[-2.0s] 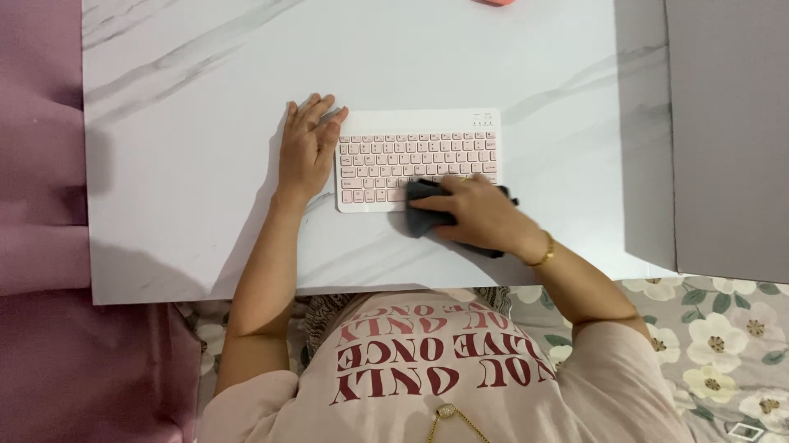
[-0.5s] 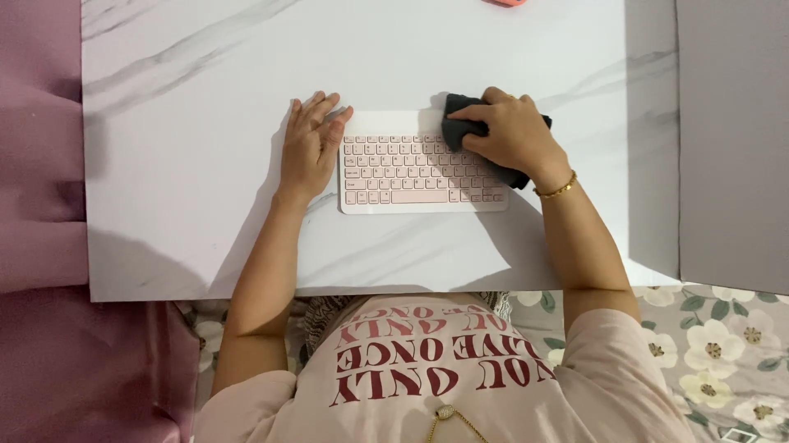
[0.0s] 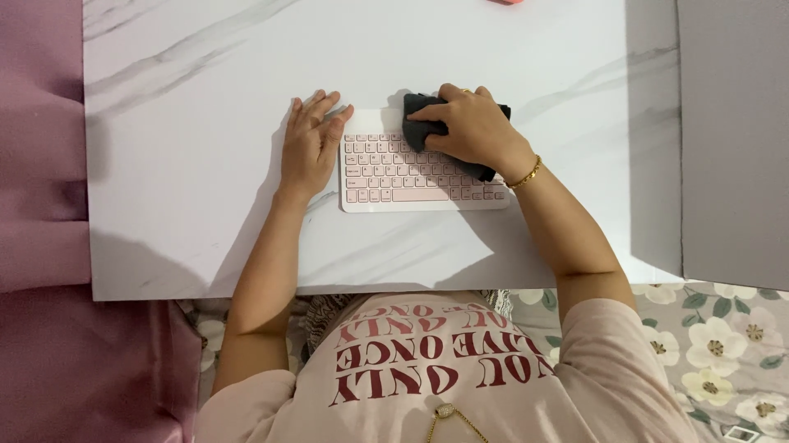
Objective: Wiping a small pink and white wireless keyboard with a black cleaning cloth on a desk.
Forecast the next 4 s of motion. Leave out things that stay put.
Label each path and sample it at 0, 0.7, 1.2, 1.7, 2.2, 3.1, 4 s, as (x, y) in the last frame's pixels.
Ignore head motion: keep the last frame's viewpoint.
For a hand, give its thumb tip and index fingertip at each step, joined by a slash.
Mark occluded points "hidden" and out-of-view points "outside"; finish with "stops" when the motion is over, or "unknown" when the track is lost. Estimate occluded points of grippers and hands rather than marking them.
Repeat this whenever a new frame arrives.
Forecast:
black cleaning cloth: (450, 132) (508, 125) (445, 127) (408, 128) (402, 125) (420, 126) (384, 142)
right hand: (431, 141)/(414, 121) (485, 131)/(472, 112) (427, 138)/(411, 117) (388, 142)/(372, 123) (382, 140)/(366, 122) (400, 136)/(383, 119) (367, 160)/(352, 138)

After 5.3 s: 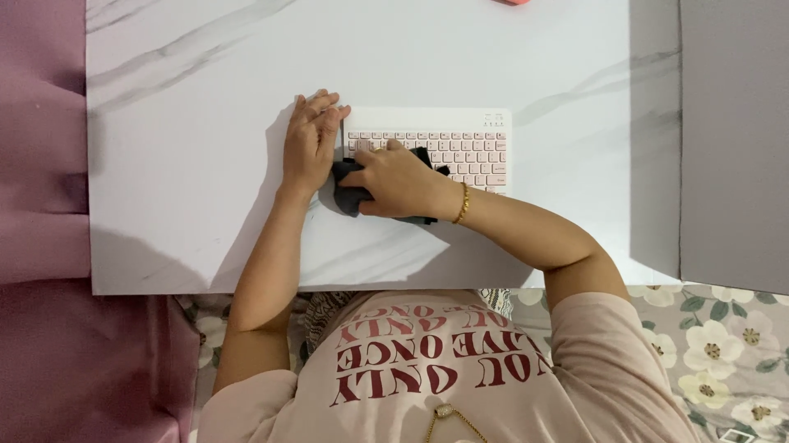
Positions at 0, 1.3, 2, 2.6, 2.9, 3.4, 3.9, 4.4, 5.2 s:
black cleaning cloth: (383, 185) (461, 209) (502, 215) (546, 191) (543, 159) (538, 137) (501, 127) (487, 128) (459, 126)
left hand: (334, 109)/(348, 111) (347, 126)/(350, 113) stops
right hand: (364, 211)/(346, 189) (443, 232)/(422, 209) (484, 233)/(467, 208) (535, 201)/(521, 173) (529, 167)/(520, 138) (521, 141)/(512, 115) (482, 134)/(468, 111) (465, 133)/(451, 112) (436, 133)/(425, 116)

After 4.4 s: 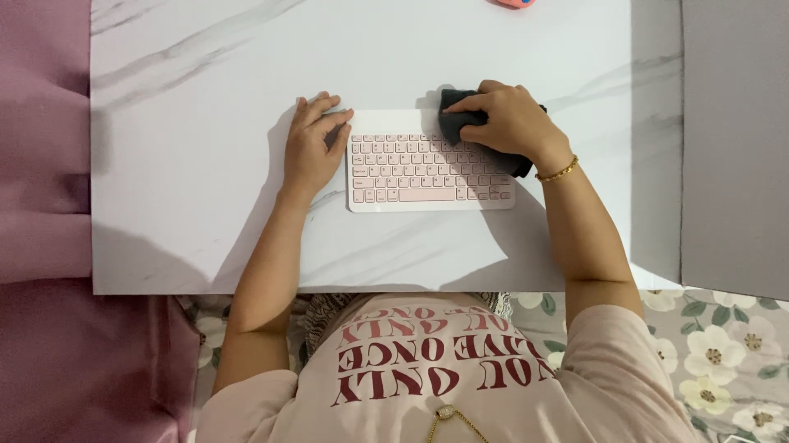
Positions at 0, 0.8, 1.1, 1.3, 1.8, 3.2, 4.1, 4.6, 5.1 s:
black cleaning cloth: (486, 128) (458, 126) (443, 126) (423, 125) (414, 123) (545, 155) (537, 173) (485, 200) (384, 196)
left hand: (347, 127)/(352, 116) (347, 126)/(350, 116) (347, 126)/(350, 116) (346, 125)/(350, 115) (346, 124)/(350, 115) (343, 120)/(346, 108) (340, 117)/(344, 105) stops
right hand: (464, 133)/(450, 113) (435, 134)/(423, 117) (417, 132)/(407, 117) (399, 134)/(389, 117) (386, 133)/(374, 117) (531, 155)/(520, 133) (523, 177)/(510, 149) (469, 219)/(455, 195) (372, 225)/(347, 200)

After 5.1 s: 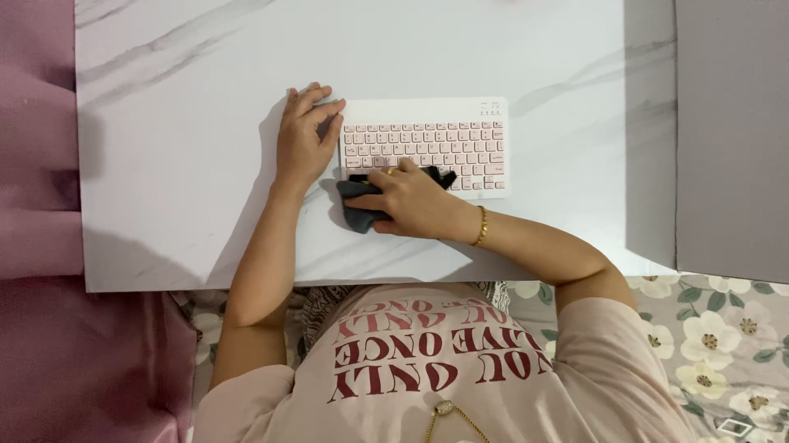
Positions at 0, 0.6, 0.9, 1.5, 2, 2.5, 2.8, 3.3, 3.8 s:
black cleaning cloth: (390, 201) (385, 178) (390, 139) (412, 123) (483, 124) (541, 133) (540, 130) (494, 123) (419, 124)
right hand: (377, 230)/(352, 205) (367, 195)/(347, 173) (367, 153)/(358, 130) (388, 134)/(377, 110) (456, 127)/(448, 106) (523, 128)/(516, 107) (520, 128)/(515, 107) (473, 127)/(462, 106) (393, 136)/(381, 113)

